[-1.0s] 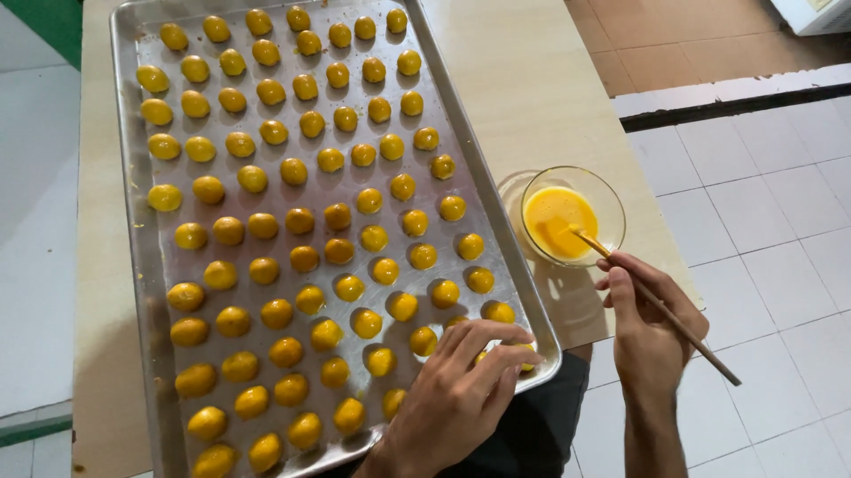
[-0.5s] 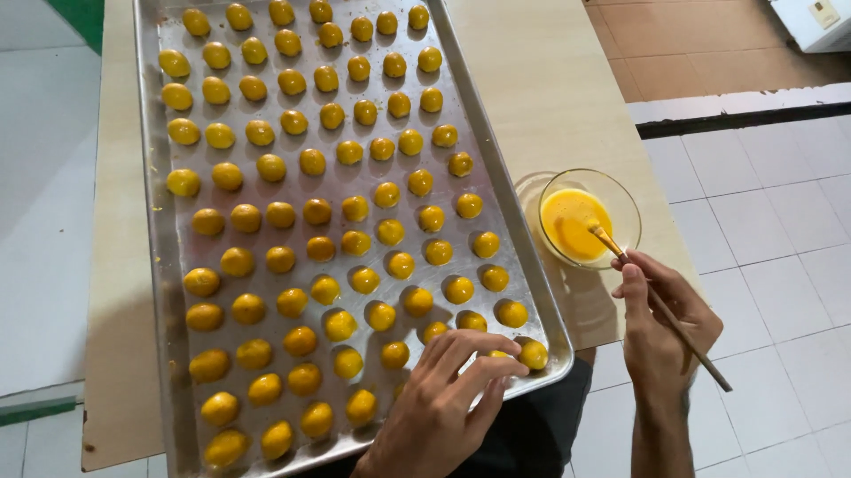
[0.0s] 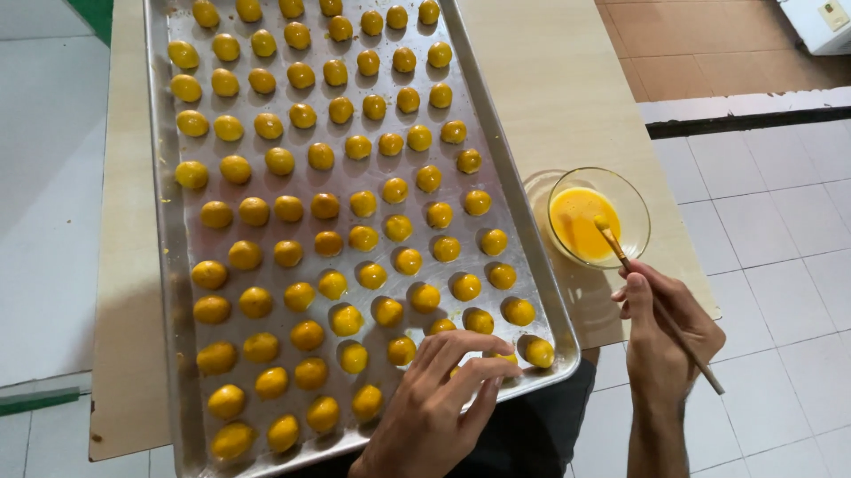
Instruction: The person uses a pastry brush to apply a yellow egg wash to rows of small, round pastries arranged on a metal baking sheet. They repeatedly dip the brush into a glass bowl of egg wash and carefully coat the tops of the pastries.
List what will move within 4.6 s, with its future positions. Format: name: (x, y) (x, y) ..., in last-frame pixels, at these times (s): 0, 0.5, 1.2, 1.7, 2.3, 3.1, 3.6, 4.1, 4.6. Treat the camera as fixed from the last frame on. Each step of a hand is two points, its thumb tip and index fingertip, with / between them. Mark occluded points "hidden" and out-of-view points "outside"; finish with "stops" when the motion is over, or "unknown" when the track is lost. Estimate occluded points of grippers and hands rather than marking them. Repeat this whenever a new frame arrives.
thin wooden-handled pastry brush: (661, 309) (689, 312) (527, 330) (321, 432) (318, 428) (308, 443) (316, 454) (307, 456) (305, 451)
left hand: (493, 370)/(511, 373) (461, 382)/(476, 385) (92, 451)/(107, 449) outside/(126, 434) (96, 438)/(127, 395) (111, 427)/(136, 391) (122, 420)/(143, 386) stops
right hand: (636, 273)/(634, 260) (665, 273)/(666, 265) (519, 318)/(515, 299) (291, 424)/(284, 416) (284, 423)/(276, 413) (270, 434)/(254, 427) (274, 438)/(259, 436) (270, 441)/(257, 440) (263, 433)/(251, 432)

